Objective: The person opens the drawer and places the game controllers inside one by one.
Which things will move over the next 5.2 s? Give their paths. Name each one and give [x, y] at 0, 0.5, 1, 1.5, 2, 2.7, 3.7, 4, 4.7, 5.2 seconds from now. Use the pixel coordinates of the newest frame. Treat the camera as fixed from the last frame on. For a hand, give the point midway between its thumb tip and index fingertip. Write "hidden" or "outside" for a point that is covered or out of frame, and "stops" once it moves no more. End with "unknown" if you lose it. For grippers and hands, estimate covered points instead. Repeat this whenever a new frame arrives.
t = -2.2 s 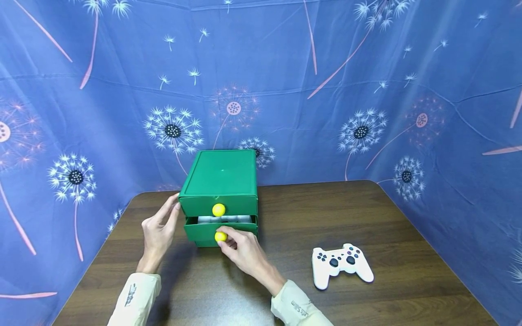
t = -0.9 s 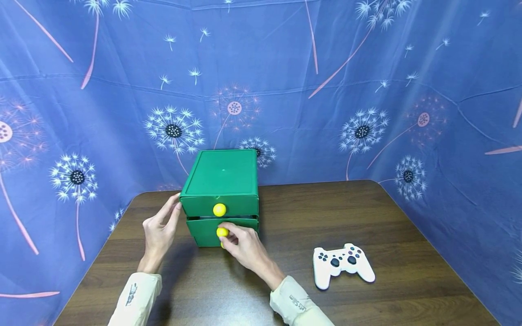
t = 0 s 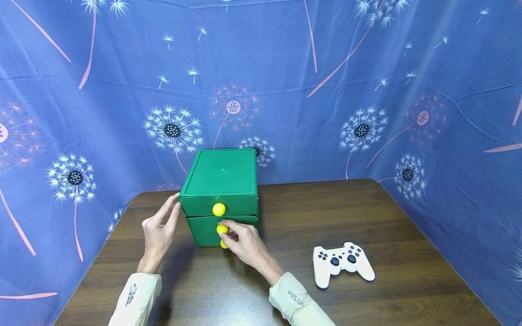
green drawer with yellow knob: [223, 242] [223, 242] [223, 242] [223, 242] [223, 242] [224, 240] [224, 246] [224, 251] [224, 259] [223, 264]
right hand: [222, 233] [222, 232] [222, 231] [232, 231] [231, 245] [226, 247] [224, 254] [223, 261] [223, 269] [222, 274]

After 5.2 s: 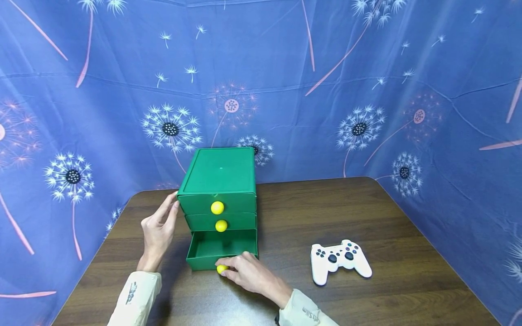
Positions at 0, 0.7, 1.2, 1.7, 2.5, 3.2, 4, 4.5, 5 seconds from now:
green drawer with yellow knob: [222, 262] [222, 267] [221, 270] [221, 273] stops
right hand: [221, 272] [220, 279] [220, 282] [219, 284] [218, 289] [235, 290] [293, 271] [331, 266] [357, 262]

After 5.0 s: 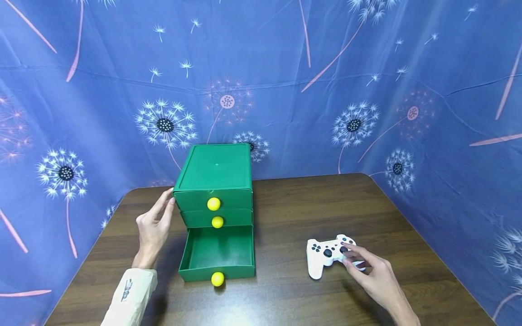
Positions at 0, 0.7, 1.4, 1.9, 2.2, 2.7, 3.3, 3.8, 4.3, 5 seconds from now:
white game controller: [335, 251] [335, 251] [335, 251] [335, 251] [335, 251] [334, 252] [325, 249] [313, 245] [299, 243] [272, 241]
right hand: [351, 257] [362, 252] [357, 253] [357, 253] [358, 254] [357, 256] [350, 254] [338, 251] [322, 248] [296, 248]

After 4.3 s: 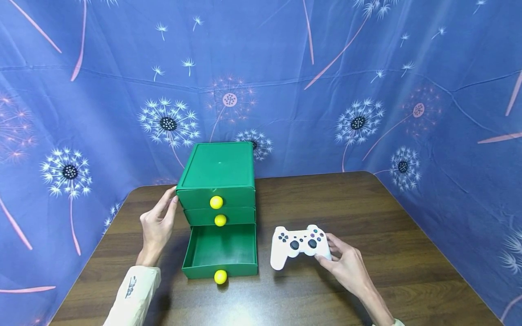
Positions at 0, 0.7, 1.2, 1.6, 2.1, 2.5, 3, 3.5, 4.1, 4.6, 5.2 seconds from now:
white game controller: [302, 242] [275, 240] [257, 241] [247, 242] [240, 241] [237, 239] [231, 238] [227, 236] [229, 243] [226, 243] [224, 245]
right hand: [325, 248] [299, 247] [282, 247] [272, 247] [266, 246] [264, 244] [257, 242] [254, 241] [250, 244] [248, 244] [245, 248]

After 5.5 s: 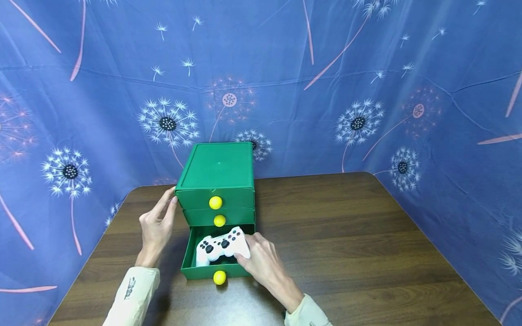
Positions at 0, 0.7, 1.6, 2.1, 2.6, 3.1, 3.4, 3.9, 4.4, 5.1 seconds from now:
green drawer with yellow knob: [219, 270] [219, 270] [219, 269] [220, 270] [220, 270] [220, 266] [220, 264] [221, 259] [220, 256] [221, 250]
white game controller: [222, 245] [222, 247] [222, 247] [222, 247] [222, 246] [222, 243] [223, 241] [223, 237] [224, 235] [223, 231]
right hand: [244, 249] [228, 263] [218, 286] [216, 284] [216, 282] [218, 277] [218, 274] [219, 269] [218, 266] [219, 259]

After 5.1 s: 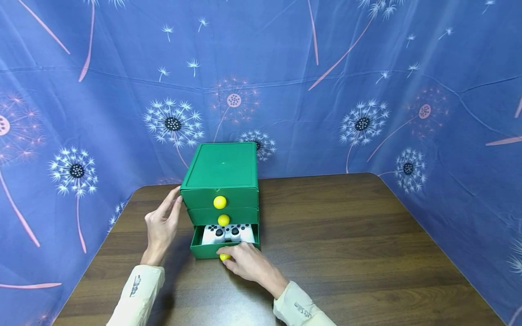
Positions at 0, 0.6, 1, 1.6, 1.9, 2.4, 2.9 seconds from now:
green drawer with yellow knob: [225, 251] [226, 246] [226, 243] [225, 240] [226, 238] [226, 235] [226, 234]
right hand: [223, 259] [224, 256] [225, 251] [225, 248] [225, 246] [226, 243] [226, 242]

